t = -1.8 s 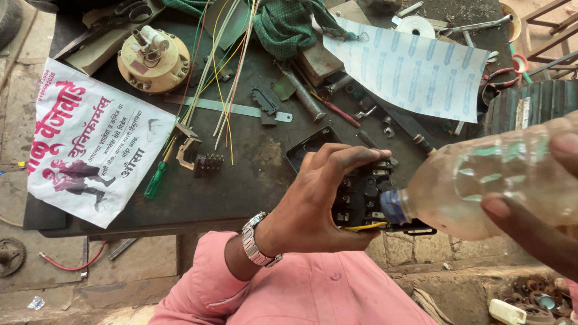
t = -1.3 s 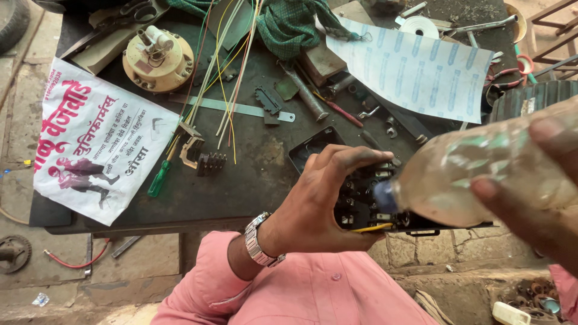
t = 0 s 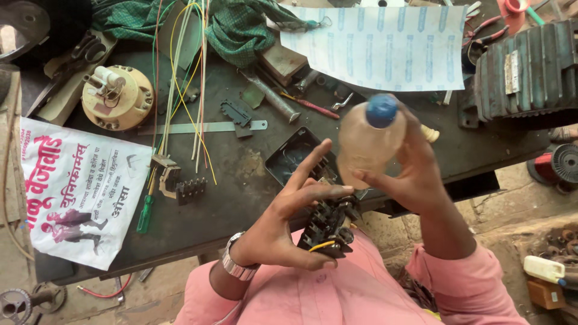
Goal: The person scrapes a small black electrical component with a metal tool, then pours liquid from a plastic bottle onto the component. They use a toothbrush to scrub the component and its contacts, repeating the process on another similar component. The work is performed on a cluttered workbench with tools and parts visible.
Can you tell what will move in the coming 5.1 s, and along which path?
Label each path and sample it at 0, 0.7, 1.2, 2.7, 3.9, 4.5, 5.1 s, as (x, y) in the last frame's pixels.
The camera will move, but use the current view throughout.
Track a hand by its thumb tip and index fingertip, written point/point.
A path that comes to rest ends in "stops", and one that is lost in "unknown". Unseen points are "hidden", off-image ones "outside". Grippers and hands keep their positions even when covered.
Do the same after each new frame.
clear plastic bottle with blue cap: (371, 142) (281, 174) (336, 114) (252, 151) (238, 185) (246, 158) (248, 160)
black electrical contactor with yellow wire: (329, 226) (257, 234) (245, 193) hidden hidden (253, 175) (253, 175)
yellow and pink toothbrush: (307, 104) (307, 104) (307, 104) (307, 104) (326, 158) stops
left hand: (329, 262)/(342, 192) (256, 266)/(257, 186) (260, 211)/(236, 162) (277, 214)/(230, 153) (202, 240)/(205, 149) (200, 198)/(206, 115) (212, 181)/(218, 116)
right hand: (359, 175)/(385, 102) (305, 176)/(291, 97) (330, 150)/(317, 104) (329, 107)/(341, 67) (341, 165)/(333, 152) (350, 168)/(342, 152) (347, 166)/(338, 150)

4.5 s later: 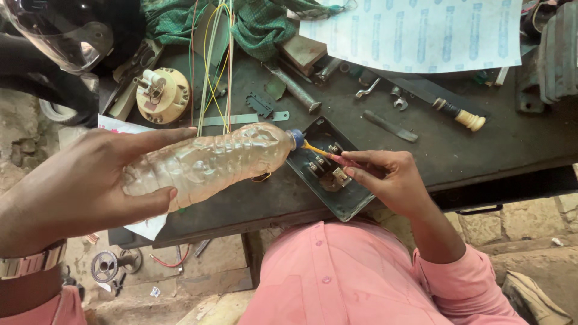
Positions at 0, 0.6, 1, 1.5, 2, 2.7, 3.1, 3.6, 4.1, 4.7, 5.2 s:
clear plastic bottle with blue cap: (210, 165) (209, 167) (204, 165) (279, 145) (347, 76) (338, 85) (336, 98) stops
black electrical contactor with yellow wire: (262, 174) (262, 174) (262, 174) (262, 174) (262, 174) (262, 174) (262, 174) (262, 174) (257, 166) (300, 198) (306, 197)
yellow and pink toothbrush: (337, 159) (337, 159) (337, 154) (388, 132) (425, 153) (437, 158) (422, 158) (422, 152) (404, 163) (367, 176) (377, 175)
left hand: (175, 196)/(193, 124) (182, 183)/(202, 125) (182, 177)/(202, 124) (237, 188)/(249, 113) (341, 122)/(327, 71) (345, 121)/(342, 81) (348, 128)/(334, 82) (261, 182)/(217, 138) (270, 185)/(240, 143) (260, 168)/(303, 157) (268, 168)/(314, 158)
right hand: (350, 171)/(344, 154) (347, 169)/(340, 152) (349, 167)/(343, 150) (402, 148)/(401, 127) (438, 170)/(438, 153) (450, 180)/(452, 163) (433, 175)/(432, 160) (429, 164)/(430, 151) (418, 175)/(415, 162) (379, 180)/(371, 173) (387, 177)/(376, 176)

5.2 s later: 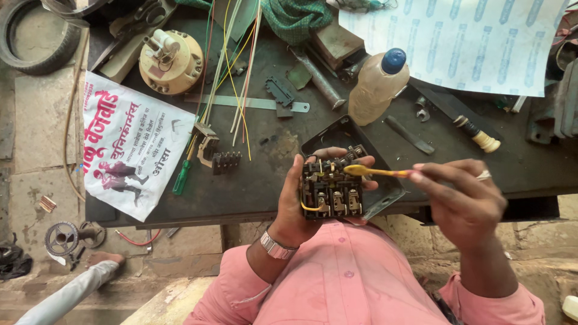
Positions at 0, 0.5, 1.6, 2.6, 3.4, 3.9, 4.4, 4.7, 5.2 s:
black electrical contactor with yellow wire: (331, 188) (337, 189) (342, 191) (345, 192) (344, 194) (310, 163) (278, 119) (274, 116) (263, 127)
yellow and pink toothbrush: (406, 173) (411, 177) (401, 181) (374, 175) (379, 170) (409, 161) (416, 161) (422, 161) (422, 164)
left hand: (294, 151)/(345, 147) (303, 152)/(352, 147) (313, 157)/(356, 152) (317, 164)/(362, 161) (314, 157)/(362, 157) (277, 144)/(310, 134) (298, 125)/(277, 106) (294, 122)/(272, 104) (252, 107)/(262, 100)
right hand: (418, 177)/(410, 174) (421, 178)/(417, 173) (411, 179)/(398, 174) (400, 174)/(384, 172) (403, 174)/(391, 167) (415, 168)/(415, 155) (421, 171)/(424, 160) (425, 174)/(429, 159) (420, 174)/(422, 157)

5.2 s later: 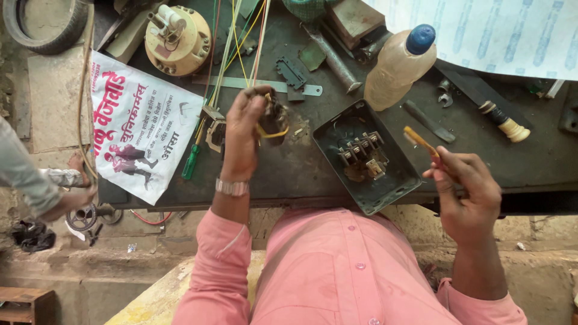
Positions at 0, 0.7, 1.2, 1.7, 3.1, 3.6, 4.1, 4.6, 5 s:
black electrical contactor with yellow wire: (271, 116) (315, 186) (323, 185) (329, 192) (343, 191) (339, 190) (325, 179) (325, 177) (312, 181)
yellow and pink toothbrush: (437, 158) (390, 165) (391, 164) (408, 168) (384, 182) (413, 172) (400, 167) (371, 161) (352, 171)
left hand: (259, 94)/(271, 86) (283, 153)/(328, 146) (342, 199)/(347, 161) (346, 206)/(351, 166) (361, 206)/(367, 170) (357, 204)/(364, 168) (336, 182)/(342, 155) (319, 166)/(332, 143) (295, 164)/(323, 140)
right hand: (435, 169)/(438, 150) (399, 170)/(388, 157) (406, 170)/(399, 163) (411, 168)/(399, 163) (402, 186)/(389, 176) (419, 175)/(410, 162) (415, 174)/(410, 160) (387, 182)/(378, 162) (364, 198)/(355, 174)

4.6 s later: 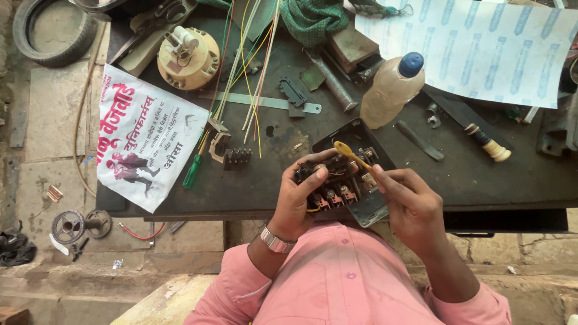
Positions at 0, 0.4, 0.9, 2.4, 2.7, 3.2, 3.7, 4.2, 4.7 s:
black electrical contactor with yellow wire: (329, 183) (317, 186) (305, 175) (286, 160) (287, 160) (279, 162) (269, 162) (274, 166) (263, 169)
yellow and pink toothbrush: (371, 170) (354, 179) (360, 189) (336, 200) (312, 209) (297, 197) (297, 207) (307, 218) (313, 222)
left hand: (324, 172)/(335, 152) (303, 169)/(328, 148) (284, 162)/(300, 142) (255, 146)/(278, 133) (254, 145)/(280, 133) (248, 147)/(272, 134) (239, 150)/(260, 135) (242, 155)/(265, 141) (231, 156)/(251, 141)
right hand: (387, 190)/(378, 170) (364, 205)/(357, 182) (373, 203)/(362, 181) (344, 213)/(342, 199) (320, 226)/(315, 207) (309, 216)/(302, 199) (308, 223)/(294, 200) (318, 237)/(309, 215) (326, 244)/(313, 218)

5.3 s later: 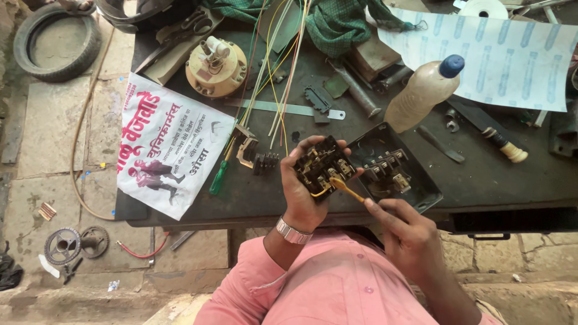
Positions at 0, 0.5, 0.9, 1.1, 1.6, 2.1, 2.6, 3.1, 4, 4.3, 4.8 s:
black electrical contactor with yellow wire: (323, 168) (323, 167) (320, 166) (324, 170) (339, 179) (330, 173) (321, 169) (330, 174) (325, 178) stops
yellow and pink toothbrush: (366, 201) (362, 199) (362, 208) (353, 203) (351, 199) (358, 204) (366, 210) (357, 204) (375, 205) (372, 207) (378, 211)
left hand: (293, 151)/(322, 139) (295, 152)/(320, 139) (292, 153)/(315, 138) (293, 157)/(318, 141) (308, 165)/(334, 151) (296, 158)/(321, 143) (291, 157)/(312, 140) (303, 162)/(324, 147) (296, 161)/(321, 148) (298, 162)/(321, 149) (302, 160)/(325, 148)
right hand: (385, 222)/(369, 199) (377, 222)/(365, 197) (377, 228)/(364, 202) (365, 223)/(355, 197) (367, 223)/(357, 196) (371, 227)/(360, 200) (378, 227)/(368, 206) (373, 224)/(359, 202) (388, 222)/(376, 198) (388, 233)/(376, 202) (390, 236)/(381, 206)

